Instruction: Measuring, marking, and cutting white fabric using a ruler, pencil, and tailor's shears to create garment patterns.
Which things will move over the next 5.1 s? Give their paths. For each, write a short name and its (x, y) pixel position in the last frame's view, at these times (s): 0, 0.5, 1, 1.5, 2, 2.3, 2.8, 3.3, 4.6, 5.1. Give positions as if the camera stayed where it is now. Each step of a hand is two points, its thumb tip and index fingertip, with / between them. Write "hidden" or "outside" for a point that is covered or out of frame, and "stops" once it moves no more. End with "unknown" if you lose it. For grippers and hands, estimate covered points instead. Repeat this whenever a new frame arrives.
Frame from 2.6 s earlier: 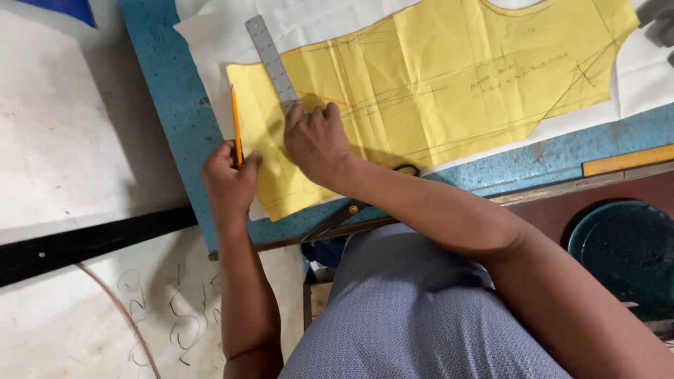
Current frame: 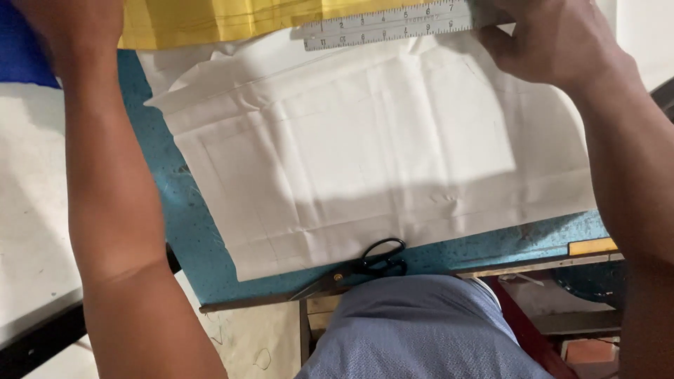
dark notched metal weight: (668, 114) (668, 114) (668, 114) (643, 99) (484, 100) (494, 90) (494, 90) (494, 90) hidden hidden
black tailor's shears: (342, 276) (342, 276) (342, 276) (341, 276) (339, 268) (339, 275) (364, 308) (365, 334) (280, 313) (277, 306)

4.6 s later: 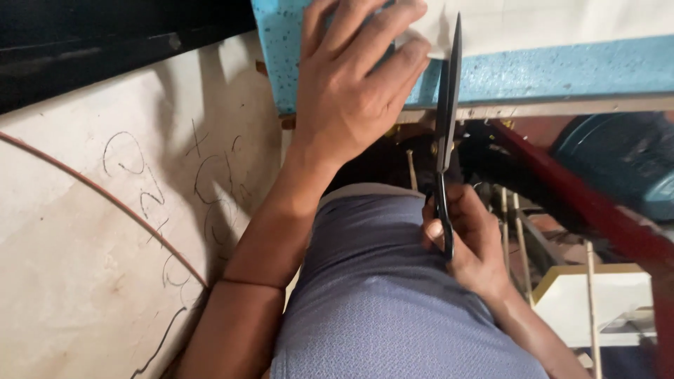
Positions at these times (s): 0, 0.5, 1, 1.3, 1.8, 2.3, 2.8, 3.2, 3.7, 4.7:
black tailor's shears: (444, 147) (445, 135) (445, 133) (446, 116) (450, 95) (457, 69) (476, 32) outside outside outside
left hand: (430, 34)/(416, 51) (424, 38)/(416, 52) (429, 37)/(417, 58) (429, 40)/(417, 61) (431, 38)/(417, 60) (432, 39)/(420, 57) (432, 41)/(418, 61) (438, 45)/(423, 50) (435, 45)/(428, 51) (434, 47)/(430, 52)
right hand: (432, 225)/(433, 212) (426, 209)/(433, 203) (430, 204)/(436, 201) (427, 191)/(435, 189) (429, 174)/(435, 173) (434, 153)/(445, 161) (458, 127)/(464, 146) (453, 97)/(442, 118) (490, 14)/(456, 62) outside

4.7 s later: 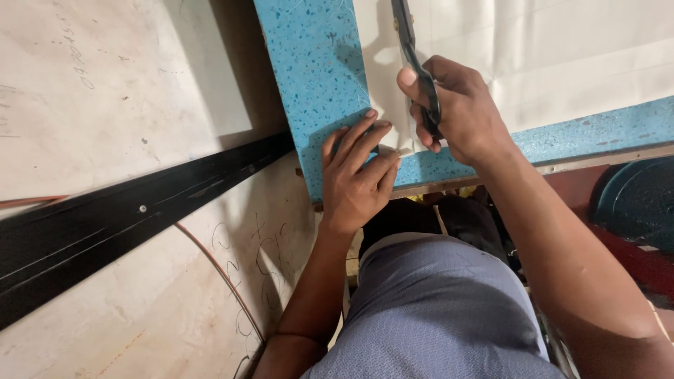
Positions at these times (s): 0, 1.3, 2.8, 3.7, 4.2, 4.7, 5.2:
black tailor's shears: (403, 23) outside outside outside outside outside outside
left hand: (399, 153)/(399, 155) (414, 160)/(420, 159) outside outside outside outside outside
right hand: (399, 72)/(414, 95) (408, 17)/(429, 56) outside outside outside outside outside

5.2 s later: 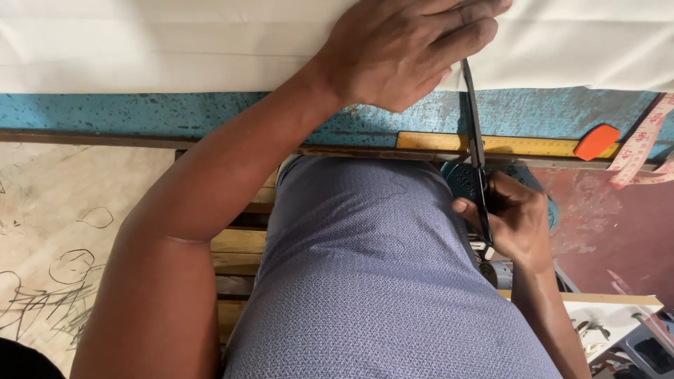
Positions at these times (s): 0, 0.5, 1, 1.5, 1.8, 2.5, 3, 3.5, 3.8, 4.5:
black tailor's shears: (477, 151) (475, 153) (456, 145) (443, 143) (438, 141) (441, 127) (443, 118) (444, 111) (445, 107) (447, 88)
left hand: (450, 51)/(487, 29) (468, 43)/(502, 22) (464, 41)/(482, 18) (457, 37)/(493, 5) (453, 27)/(488, 5) (464, 27)/outside (462, 26)/outside outside outside outside
right hand: (454, 202)/(496, 216) (454, 205)/(493, 219) (424, 194)/(466, 213) (404, 183)/(419, 187) (403, 184)/(414, 191) (402, 168)/(441, 201) (399, 155)/(438, 192) (395, 152)/(437, 188) (395, 143)/(420, 173) (389, 119)/(418, 169)

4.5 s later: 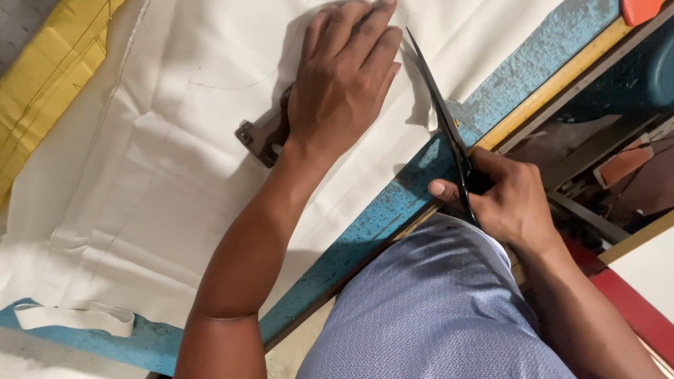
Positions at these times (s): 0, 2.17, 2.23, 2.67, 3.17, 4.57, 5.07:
black tailor's shears: (450, 126) (404, 117) (403, 119) (403, 121) (413, 152) (426, 113) (443, 115)
left hand: (397, 52)/(397, 31) (396, 64)/(394, 32) (396, 63)/(395, 30) (397, 62)/(397, 18) (396, 56)/(413, 21) (387, 61)/(411, 35) (387, 56)/(411, 34)
right hand: (432, 183)/(490, 191) (375, 155)/(400, 187) (375, 156)/(399, 187) (374, 157)/(397, 188) (393, 192)/(390, 209) (395, 140)/(398, 166) (425, 144)/(436, 175)

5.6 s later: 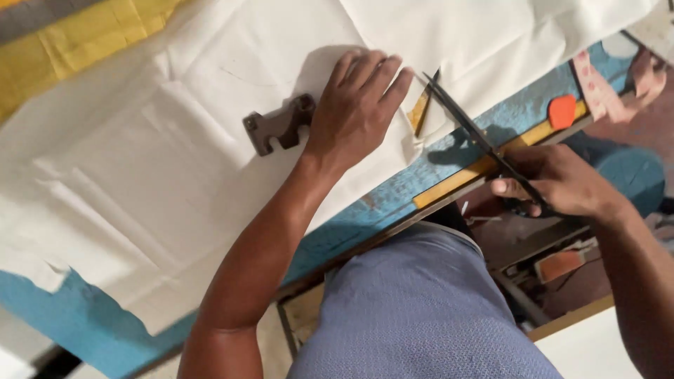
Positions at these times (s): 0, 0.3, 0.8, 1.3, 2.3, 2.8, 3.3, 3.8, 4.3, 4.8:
black tailor's shears: (474, 134) (469, 128) (468, 122) (463, 115) (460, 110) (460, 111) (460, 110) (494, 114) (487, 109) (484, 105)
large white fabric: (226, 158) (226, 158) (226, 158) (226, 158) (226, 158) (226, 158) (226, 158) (277, 176) stops
left hand: (389, 90)/(404, 74) (416, 112)/(414, 97) (414, 110)/(411, 97) (407, 113)/(407, 100) (405, 113)/(407, 99) (404, 113)/(407, 99) (406, 114)/(410, 101) (424, 113)/(418, 97) (436, 104)/(420, 77) (433, 98)/(420, 74)
right hand: (490, 185)/(505, 196) (492, 177)/(518, 176) (485, 169)/(528, 164) (479, 166)/(519, 161) (473, 162)/(517, 150) (473, 159)/(514, 151) (475, 158)/(517, 154) (525, 166)/(549, 169) (501, 159)/(551, 145) (501, 155)/(545, 143)

